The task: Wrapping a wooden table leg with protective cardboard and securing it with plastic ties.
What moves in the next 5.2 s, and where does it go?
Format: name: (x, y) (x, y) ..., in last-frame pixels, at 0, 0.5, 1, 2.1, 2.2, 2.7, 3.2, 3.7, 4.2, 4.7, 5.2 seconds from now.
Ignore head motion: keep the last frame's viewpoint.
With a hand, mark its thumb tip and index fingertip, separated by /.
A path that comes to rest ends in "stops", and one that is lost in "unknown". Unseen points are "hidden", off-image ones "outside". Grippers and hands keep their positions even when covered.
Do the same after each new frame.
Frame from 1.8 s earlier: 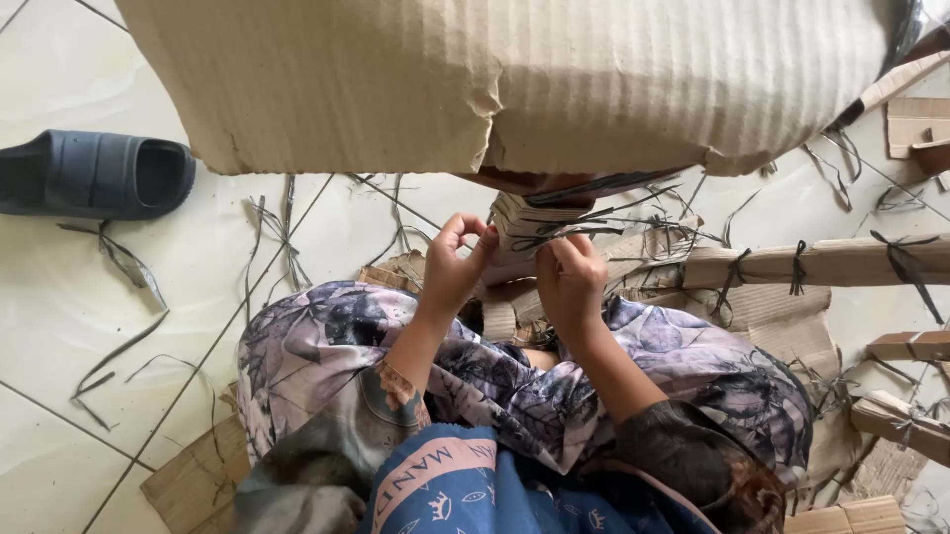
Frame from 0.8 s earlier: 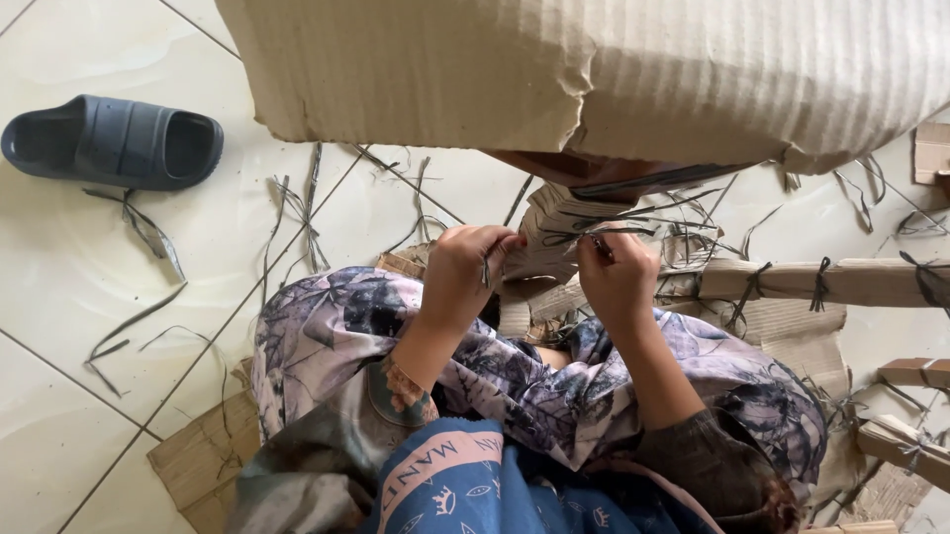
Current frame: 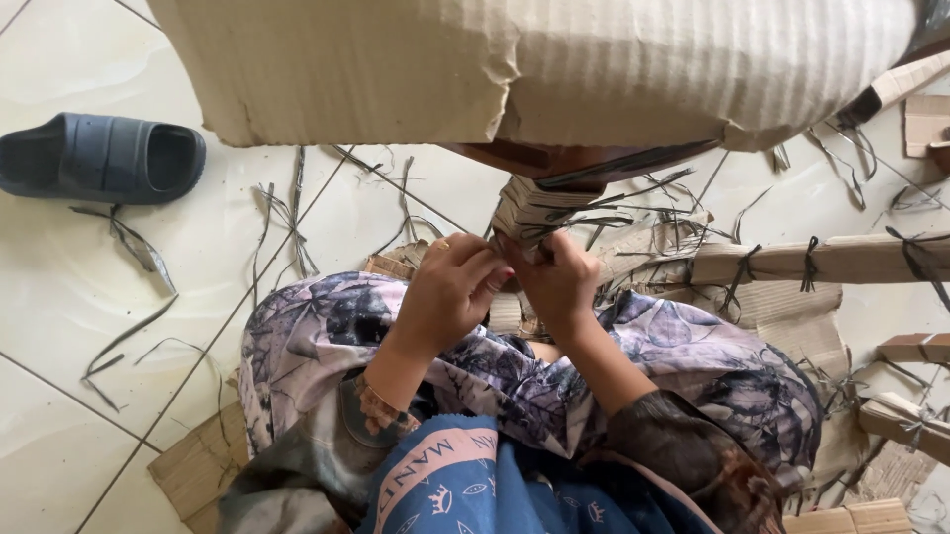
dark plastic tie: (505, 260) (523, 261) (526, 275) (527, 262) (526, 262) (513, 257) (504, 270) (490, 268) (541, 274) (533, 275) (540, 261)
left hand: (511, 270)/(507, 267) (525, 288)/(518, 289) (523, 267)/(536, 260) (525, 257)/(521, 236) (520, 257)/(519, 237) (520, 270)/(525, 260) (485, 258)/(492, 268) (464, 246)/(479, 261) (524, 277)/(532, 279) (516, 265)/(523, 263) (544, 278)/(545, 275)
right hand: (503, 237)/(538, 262) (509, 254)/(530, 256) (521, 296)/(516, 295) (536, 269)/(520, 269) (533, 269)/(521, 267) (529, 274)/(523, 277) (525, 270)/(526, 267) (509, 295)/(506, 299) (565, 273)/(570, 281) (570, 243)/(570, 253) (555, 242)/(559, 242)

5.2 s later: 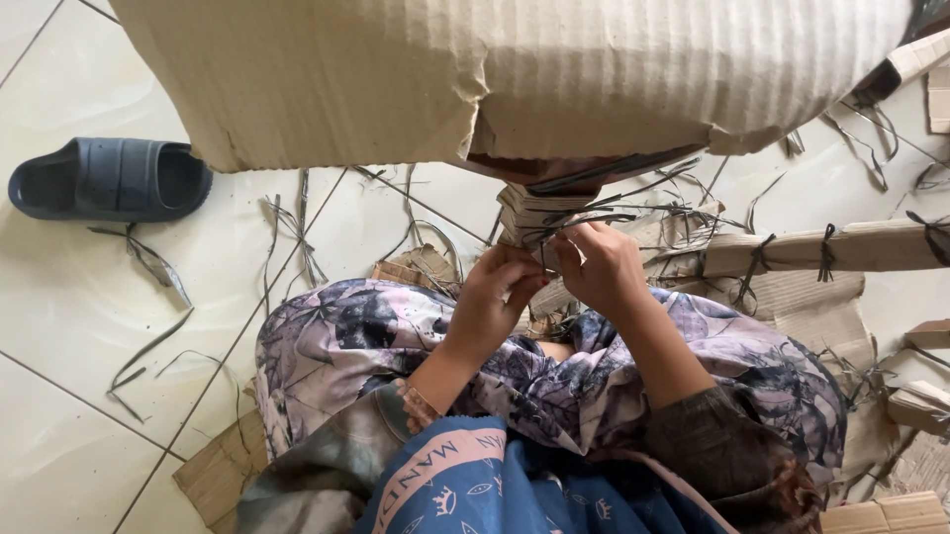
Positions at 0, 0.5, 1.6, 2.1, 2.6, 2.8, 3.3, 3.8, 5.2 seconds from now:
dark plastic tie: (543, 260) (561, 261) (538, 257) (532, 264) (538, 257) (535, 256) (532, 249) (539, 237) hidden
left hand: (546, 279)/(546, 276) (553, 270)/(558, 262) (529, 262)/(530, 249) (542, 276)/(526, 259) (540, 259)/(507, 241) (535, 259)/(510, 243) (512, 252)/(496, 249) (507, 328)/(505, 325) (507, 403)/(518, 405)
right hand: (557, 240)/(561, 240) (563, 263)/(567, 259) (550, 246)/(544, 248) (538, 261)/(537, 251) (540, 256)/(535, 252) (534, 264)/(537, 253) (563, 238)/(562, 234) (559, 305)/(546, 302) (477, 314)/(472, 274)

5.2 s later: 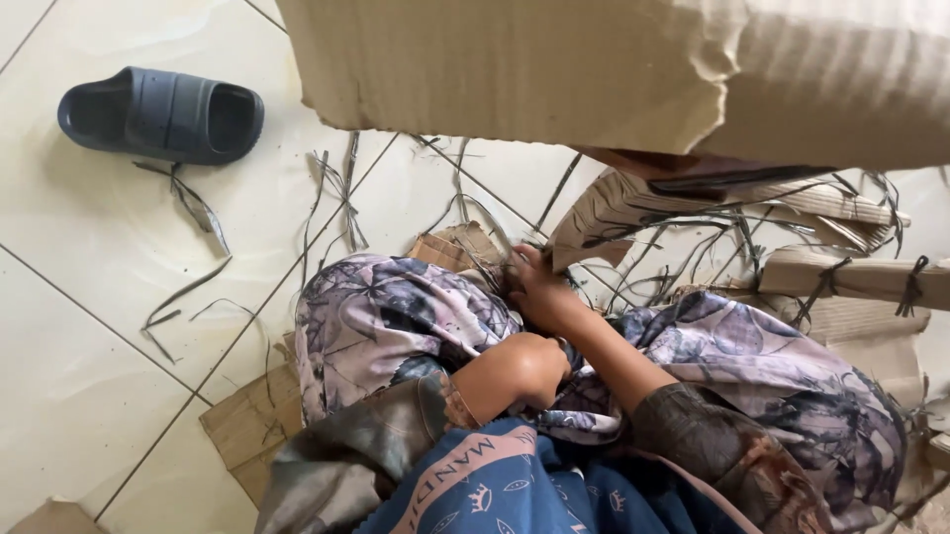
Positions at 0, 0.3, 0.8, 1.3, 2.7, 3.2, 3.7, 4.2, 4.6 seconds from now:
dark plastic tie: hidden hidden hidden (574, 289) (571, 236) stops
left hand: (541, 389)/(550, 392) (534, 384)/(541, 386) (547, 380)/(545, 371) (570, 264)/(572, 263) (558, 242)/(555, 237) (553, 236)/(547, 231) (550, 212)/(534, 190) (563, 225)/(537, 154) (558, 223)/(549, 172)
right hand: (512, 295)/(510, 254) (536, 287)/(512, 243) (521, 301)/(506, 260) (630, 319)/(614, 308) (599, 231)/(594, 229) (593, 232)/(585, 245) (582, 238)/(572, 250) (587, 241)/(585, 260) (608, 221)/(596, 232)

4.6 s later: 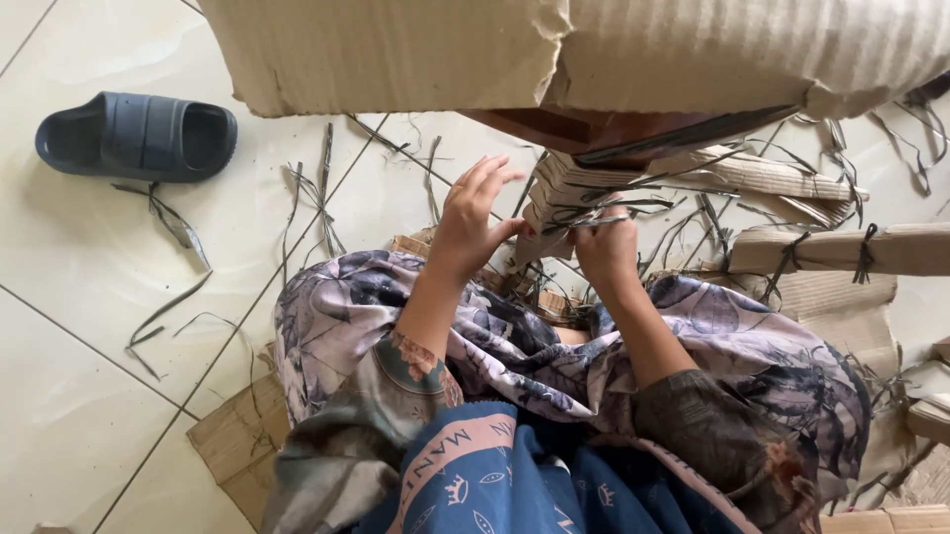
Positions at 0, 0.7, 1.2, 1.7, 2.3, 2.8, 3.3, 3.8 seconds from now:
dark plastic tie: (546, 233) (545, 234) (539, 233) (542, 237) (529, 250) (555, 253) (569, 264) (565, 244)
left hand: (536, 225)/(524, 176) (530, 217)/(519, 163) (526, 219)/(518, 229) (519, 239)/(513, 236) (511, 252)/(519, 261) (546, 258)/(557, 253) (558, 255)/(569, 252) (558, 253)/(569, 251)
right hand: (587, 222)/(576, 233) (571, 235)/(563, 235) (570, 235)/(571, 234) (532, 248)/(556, 237) (529, 219)/(579, 219) (558, 255)/(572, 235) (555, 276)/(555, 276) (566, 247)/(559, 255)

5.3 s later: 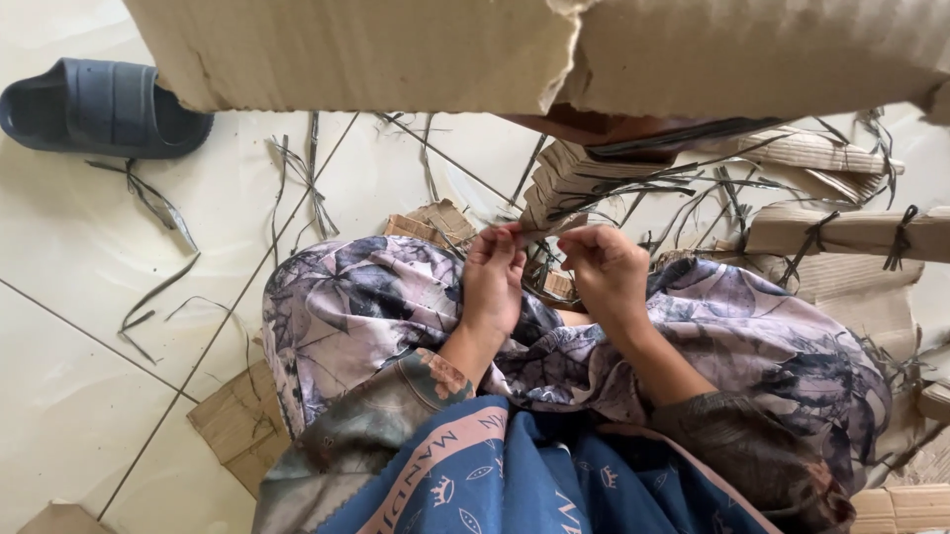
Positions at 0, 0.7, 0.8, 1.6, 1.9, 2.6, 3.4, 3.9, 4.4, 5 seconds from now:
dark plastic tie: (537, 233) (559, 236) (554, 233) (539, 219) (542, 217) (540, 222) (546, 237) (540, 238) (541, 227) (538, 223)
left hand: (503, 223)/(509, 227) (549, 239)/(545, 236) (550, 231)/(544, 233) (541, 209)/(531, 209) (529, 200)/(523, 200) (499, 183)/(508, 211) (545, 225)/(541, 217) (548, 225)/(547, 213) (546, 230)/(544, 214) (538, 231)/(537, 215)
right hand: (567, 241)/(559, 239) (572, 244)/(571, 239) (569, 247)/(567, 240) (559, 238)/(561, 223) (569, 236)/(563, 223) (577, 242)/(565, 232) (558, 254)/(549, 251) (537, 263)/(535, 256) (550, 227)/(550, 217) (547, 225)/(541, 219)

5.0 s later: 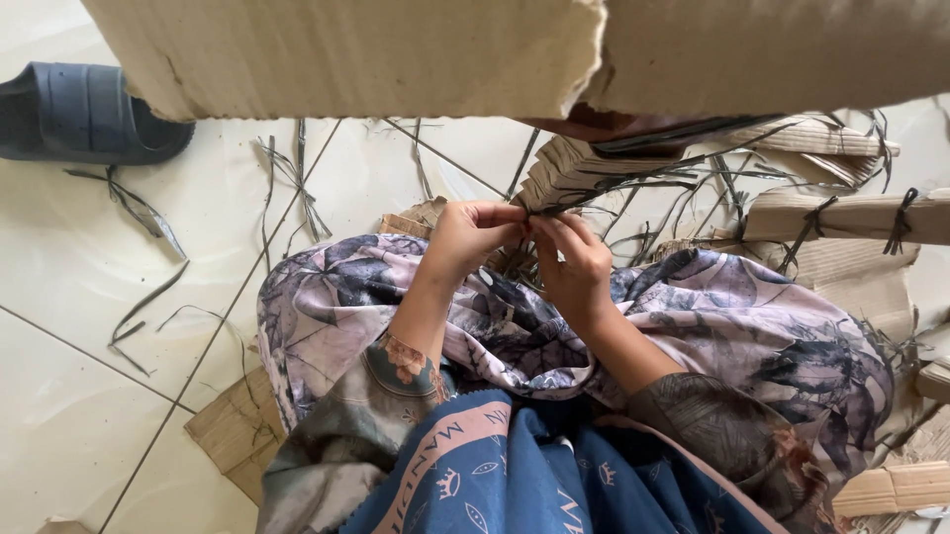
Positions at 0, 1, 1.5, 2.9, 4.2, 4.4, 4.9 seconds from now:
dark plastic tie: hidden hidden hidden (557, 250) (516, 182) (515, 187) (543, 224)
left hand: (529, 228)/(527, 213) (529, 234)/(524, 225) (507, 210)/(506, 210) (526, 336)/(541, 323) (499, 179)/(499, 194) (495, 188)/(490, 200) (519, 238)/(517, 240)
right hand: (537, 223)/(531, 217) (533, 229)/(523, 239) (565, 215)/(559, 215) (569, 267)/(566, 278) (612, 193)/(609, 195) (597, 198)/(603, 202) (578, 231)/(577, 223)

